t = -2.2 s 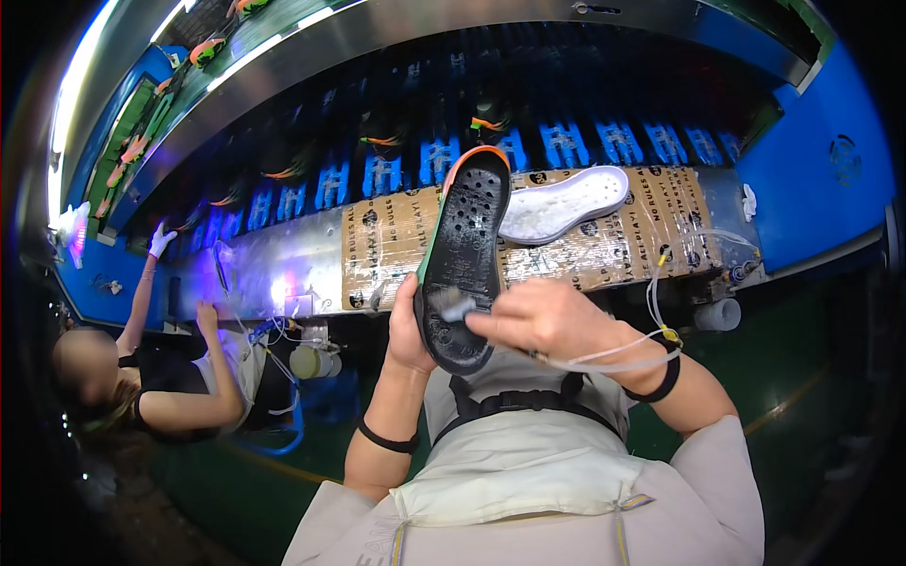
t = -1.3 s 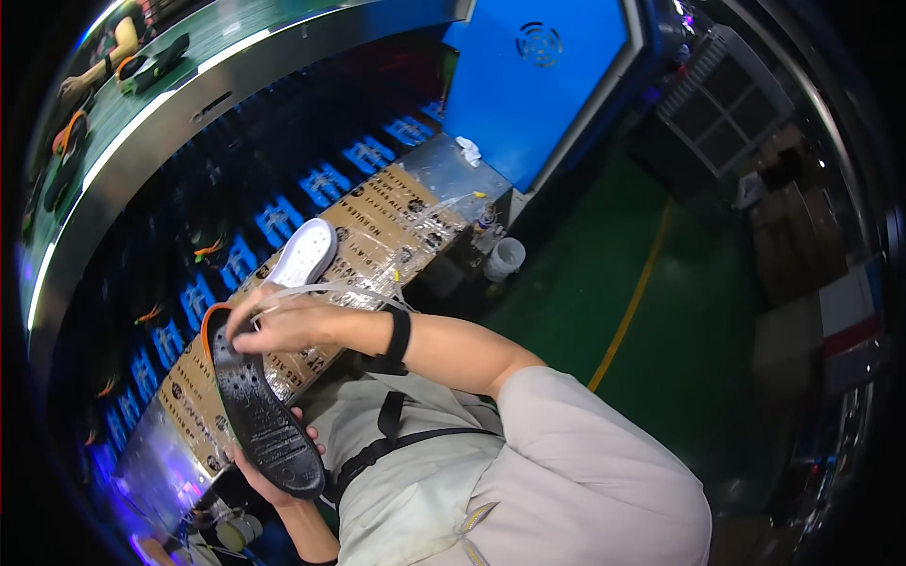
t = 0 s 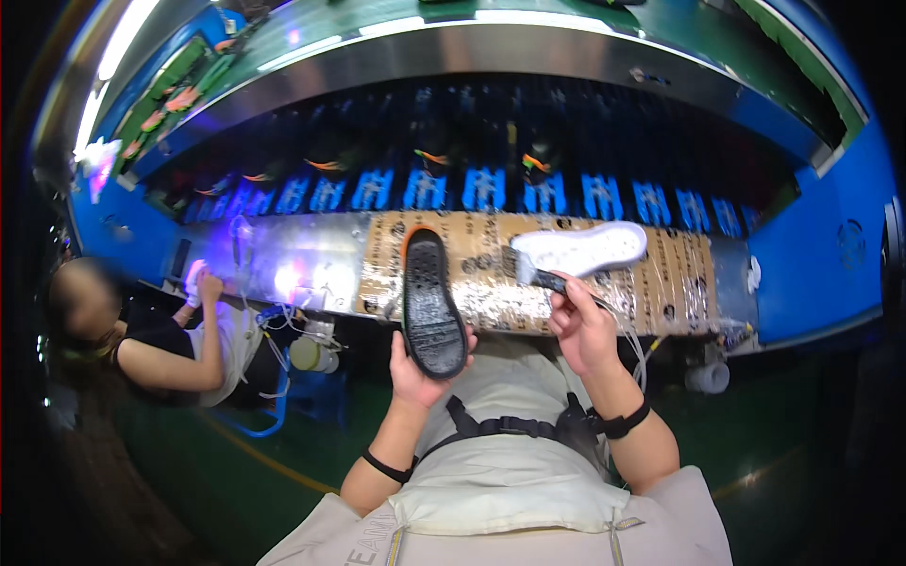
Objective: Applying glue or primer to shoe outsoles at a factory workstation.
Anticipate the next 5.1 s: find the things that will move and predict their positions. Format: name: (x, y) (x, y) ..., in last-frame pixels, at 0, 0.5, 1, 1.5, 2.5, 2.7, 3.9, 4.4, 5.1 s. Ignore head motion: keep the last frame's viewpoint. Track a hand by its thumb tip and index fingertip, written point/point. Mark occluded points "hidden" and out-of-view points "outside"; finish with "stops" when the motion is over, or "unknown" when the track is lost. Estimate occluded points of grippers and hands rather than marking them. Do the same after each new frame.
black outsole with orange heel: (432, 303) (432, 308) (432, 306) (449, 268) (449, 268) (449, 268) (427, 265) outside (359, 16)
glue brush with feed tube: (544, 277) (552, 291) (555, 295) (553, 292) (558, 306) (571, 288) (592, 294) (588, 297) (562, 298)
left hand: (395, 330)/(452, 316) (399, 334)/(451, 322) (393, 326)/(442, 316) (452, 303)/(455, 290) (548, 304)/(554, 300) (573, 325)/(577, 326) (429, 335)/(396, 295) (346, 47)/(299, 2) (268, 47)/(252, 40)
right hand: (572, 285)/(553, 273) (585, 298)/(562, 285) (596, 299)/(564, 290) (599, 298)/(556, 285) (571, 305)/(544, 291) (601, 302)/(573, 282) (632, 303)/(597, 287) (630, 305)/(595, 291) (568, 311)/(565, 291)

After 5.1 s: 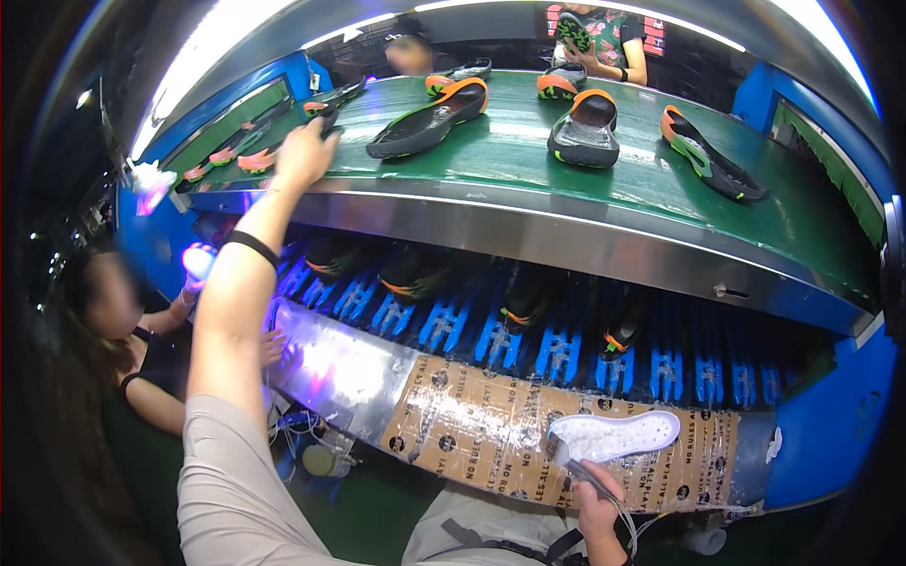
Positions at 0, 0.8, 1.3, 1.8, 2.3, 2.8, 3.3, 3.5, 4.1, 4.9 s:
black outsole with orange heel: (276, 153) (301, 164) (277, 241) (467, 458) (499, 487) (497, 491) (478, 470) (467, 466) (468, 493) (425, 452)
glue brush with feed tube: (579, 470) (584, 462) (602, 478) (571, 496) (527, 482) (515, 480) (514, 537) (527, 545) (481, 501) (484, 531)
left hand: (335, 137)/(319, 121) (275, 128)/(267, 136) (283, 248)/(291, 241) (425, 452)/(475, 434) (450, 461)/(511, 462) (449, 462)/(509, 461) (430, 448)/(488, 444) (421, 442)/(486, 440) (421, 467)/(487, 454) (387, 428)/(473, 442)
right hand: (582, 483)/(583, 463) (588, 474)/(588, 460) (607, 487)/(606, 474) (572, 504)/(571, 490) (525, 487)/(524, 476) (514, 486)/(517, 475) (505, 540)/(509, 522) (518, 555)/(516, 536) (486, 520)/(488, 504) (485, 542)/(484, 531)

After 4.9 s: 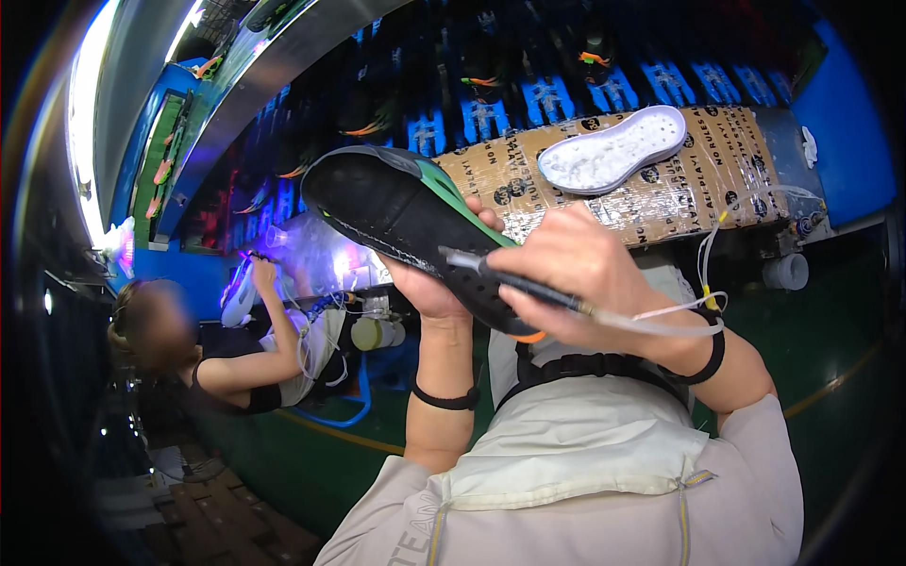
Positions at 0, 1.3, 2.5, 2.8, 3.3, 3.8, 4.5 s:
black outsole with orange heel: (420, 235) (542, 137) (547, 139) (555, 168) (446, 244) (509, 259) (455, 224)
glue brush with feed tube: (503, 276) (549, 311) (532, 300) (551, 317) (607, 202) (525, 216) (503, 287)
left hand: (372, 231)/(450, 189) (461, 69)/(540, 96) (468, 79)/(541, 98) (544, 100)/(554, 158) (353, 259)/(423, 216) (474, 272)/(517, 247) (430, 260)/(484, 216)
right hand: (516, 293)/(498, 273) (570, 314)/(534, 296) (555, 316)/(523, 296) (561, 326)/(534, 310) (616, 209)/(609, 195) (510, 227)/(511, 216) (503, 303)/(495, 277)

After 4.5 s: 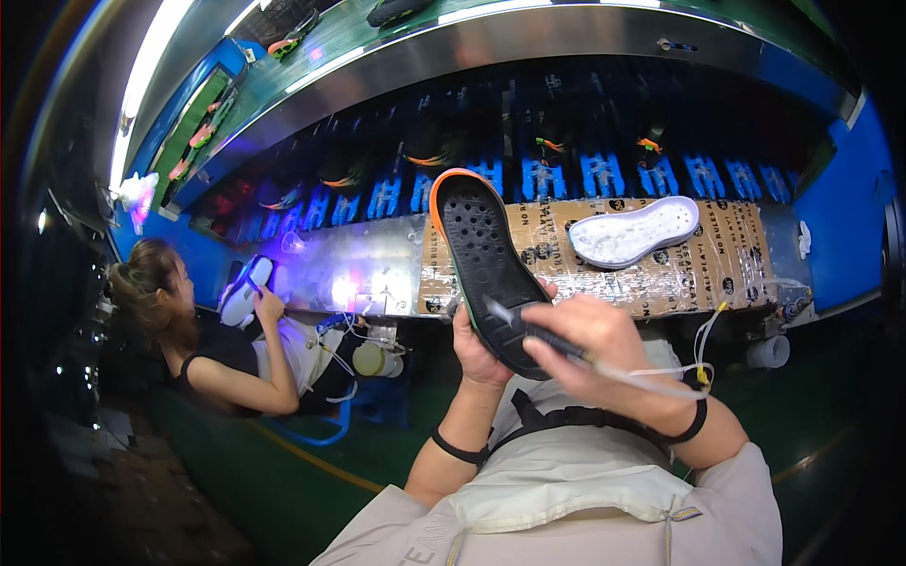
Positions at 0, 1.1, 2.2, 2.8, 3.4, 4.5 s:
black outsole with orange heel: (491, 272) (523, 277) (508, 280) (496, 269) (469, 252) (500, 215)
glue brush with feed tube: (538, 333) (540, 249) (520, 285) (515, 325) (538, 343) (565, 384)
left hand: (462, 300)/(518, 270) (484, 309)/(525, 280) (469, 309)/(515, 272) (466, 302)/(509, 269) (432, 282)/(504, 247) (429, 244)/(527, 209)
right hand: (535, 346)/(533, 322) (534, 256)/(539, 236) (522, 280)/(514, 255) (523, 330)/(505, 312) (548, 361)/(529, 334) (583, 385)/(562, 368)

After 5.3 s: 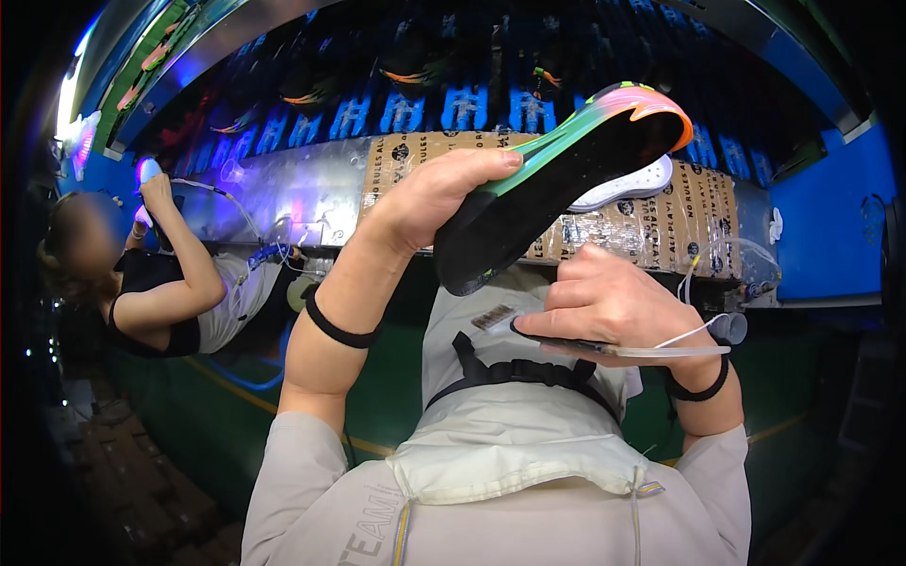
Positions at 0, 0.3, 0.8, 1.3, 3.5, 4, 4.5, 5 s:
black outsole with orange heel: (555, 181) (552, 185) (537, 155) (451, 137) (488, 230) (485, 213) (485, 224) (484, 228)
glue brush with feed tube: (535, 333) (538, 314) (509, 322) (494, 356) (535, 302) (538, 310) (520, 309) (525, 311)
left hand: (507, 153)/(537, 173) (508, 155)/(534, 173) (442, 152)/(495, 146) (356, 159)/(487, 136) (447, 232)/(501, 225) (445, 225)/(502, 215) (446, 235)/(501, 230) (446, 235)/(501, 233)
right hand: (552, 334)/(528, 318) (561, 322)/(536, 308) (519, 337)/(503, 314) (506, 377)/(485, 354) (532, 322)/(510, 297) (533, 322)/(528, 293) (515, 321)/(502, 294) (519, 327)/(507, 302)

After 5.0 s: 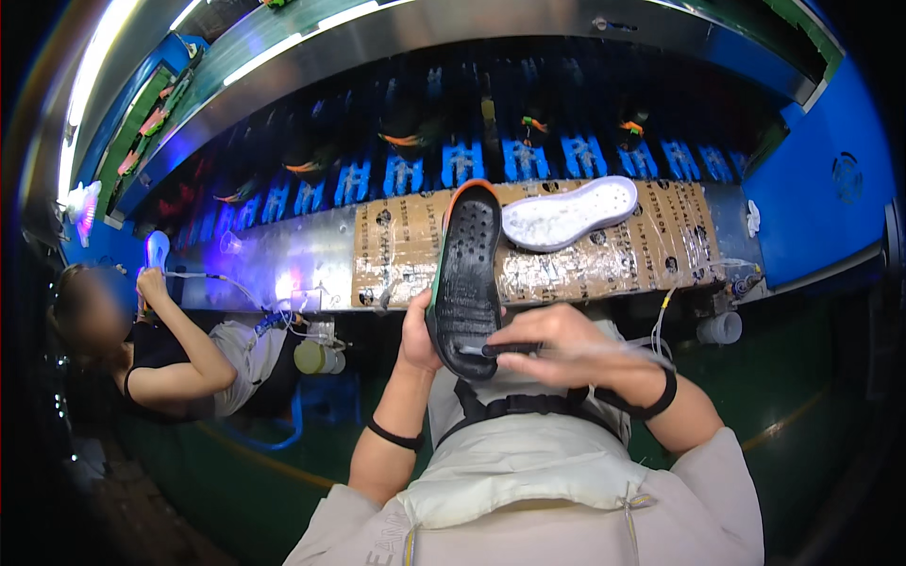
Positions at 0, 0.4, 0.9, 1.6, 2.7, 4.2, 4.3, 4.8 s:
black outsole with orange heel: (466, 279) (496, 304) (468, 272) (435, 281) (423, 287) (279, 12) stops
glue brush with feed tube: (510, 348) (554, 218) (546, 262) (551, 267) (554, 273) (542, 275) (527, 271) (519, 278)
left hand: (432, 289)/(482, 281) (457, 307)/(515, 301) (421, 279)/(477, 264) (398, 293)/(448, 273) (377, 310)/(429, 280) (399, 365)/(408, 380) (404, 434)/(393, 443) (427, 449)/(423, 460)
right hand: (505, 363)/(492, 343) (542, 222)/(540, 211) (575, 257)/(551, 253) (579, 270)/(559, 255) (561, 285)/(557, 268) (546, 287)/(542, 269) (532, 283)/(528, 265) (521, 287)/(513, 269)

